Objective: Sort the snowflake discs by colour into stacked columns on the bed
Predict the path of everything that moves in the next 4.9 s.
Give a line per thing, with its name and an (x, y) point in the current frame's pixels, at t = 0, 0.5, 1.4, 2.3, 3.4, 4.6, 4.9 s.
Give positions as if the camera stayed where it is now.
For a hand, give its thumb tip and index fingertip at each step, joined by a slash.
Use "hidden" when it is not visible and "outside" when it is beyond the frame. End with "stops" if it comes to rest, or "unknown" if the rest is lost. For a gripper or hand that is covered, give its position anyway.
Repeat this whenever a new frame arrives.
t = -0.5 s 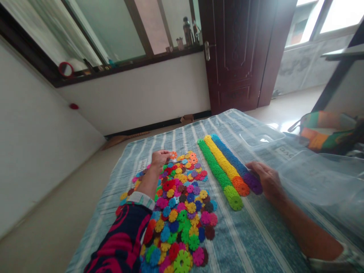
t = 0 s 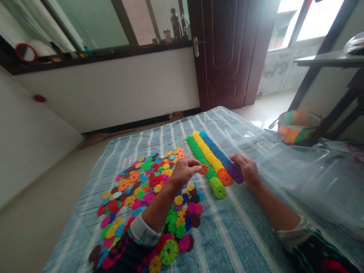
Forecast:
orange snowflake disc: (204, 170) (230, 180) (231, 180) (227, 184) (227, 184) hidden hidden
orange snowflake disc: (181, 155) (181, 155) (181, 155) (181, 155) (180, 157) (225, 177) (231, 182)
left hand: (201, 168)/(202, 168) (227, 178)/(231, 181) (232, 181)/(230, 177) (181, 159)/(182, 162) (179, 158)/(179, 159) (222, 176)/(223, 177) (231, 183)/(228, 181)

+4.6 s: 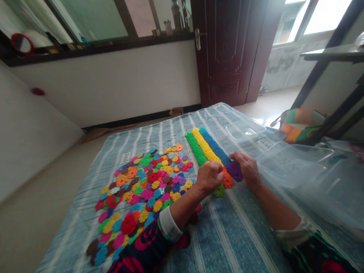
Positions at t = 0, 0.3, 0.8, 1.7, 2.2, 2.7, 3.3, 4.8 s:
orange snowflake disc: (224, 175) (230, 180) (228, 181) (227, 183) (227, 183) hidden hidden hidden
orange snowflake disc: (180, 148) (180, 148) (180, 148) (179, 150) (184, 152) (228, 180) (231, 182) (228, 185)
left hand: (221, 174)/(222, 175) (230, 182)/(227, 179) (233, 186)/(231, 183) (179, 152)/(177, 151) (184, 151)/(183, 154) (226, 178)/(226, 181) (232, 185)/(230, 180) (172, 161)/(169, 164)

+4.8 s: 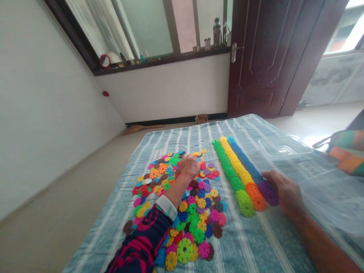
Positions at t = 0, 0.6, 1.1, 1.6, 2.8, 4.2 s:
orange snowflake disc: hidden (198, 162) (197, 158) (234, 177) (264, 206) (263, 208)
left hand: (199, 163)/(195, 165) (201, 163)/(197, 161) (196, 162)/(197, 160) (229, 175)/(233, 176) (266, 204)/(263, 202) (151, 190)/(153, 194)
right hand: (270, 172)/(262, 175) (270, 171)/(262, 173) (270, 170)/(262, 173) (271, 168)/(263, 172) (272, 167)/(264, 172) (273, 190)/(272, 184)

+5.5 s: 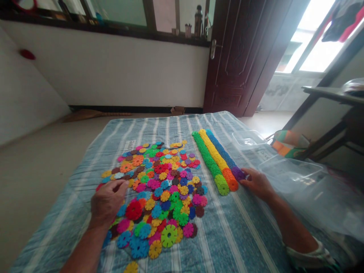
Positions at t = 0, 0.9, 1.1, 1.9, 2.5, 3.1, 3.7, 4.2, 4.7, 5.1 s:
orange snowflake disc: (126, 167) (126, 167) (126, 167) (128, 167) (180, 191) (195, 214) (205, 203) (234, 184) (235, 189) (234, 188)
left hand: (127, 182)/(128, 184) (123, 185)/(126, 189) (120, 180)/(123, 182) (127, 170)/(124, 170) (176, 193)/(176, 199) (153, 177)/(155, 181) (141, 164)/(137, 165) (142, 162)/(136, 160) (139, 164)/(136, 163) (135, 165)/(133, 164)
right hand: (242, 181)/(238, 172) (240, 180)/(239, 173) (241, 181)/(241, 173) (248, 175)/(246, 171) (203, 202)/(200, 194) (197, 213)/(194, 216) (211, 198)/(207, 204) (240, 182)/(236, 189) (239, 184)/(235, 187) (237, 190)/(237, 187)

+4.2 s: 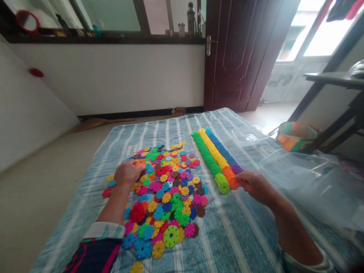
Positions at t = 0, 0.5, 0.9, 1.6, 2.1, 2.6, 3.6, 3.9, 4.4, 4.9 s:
orange snowflake disc: hidden (138, 168) (137, 170) (172, 173) (195, 181) (221, 192) (236, 184) (235, 184) (233, 184) (231, 183)
left hand: (143, 166)/(138, 164) (141, 168)/(138, 167) (136, 170)/(134, 168) (170, 173)/(170, 174) (193, 181)/(195, 185) (218, 193)/(219, 198) (219, 194)/(221, 198) (218, 194)/(220, 197) (212, 181)/(214, 184) (211, 152)/(216, 151)
right hand: (239, 180)/(236, 187) (240, 182)/(236, 185) (238, 188)/(237, 185) (235, 185)/(236, 183) (235, 185)/(236, 185) (223, 194)/(225, 199) (242, 184)/(241, 187) (241, 184)/(238, 182) (236, 186)/(234, 179) (235, 187)/(229, 175)

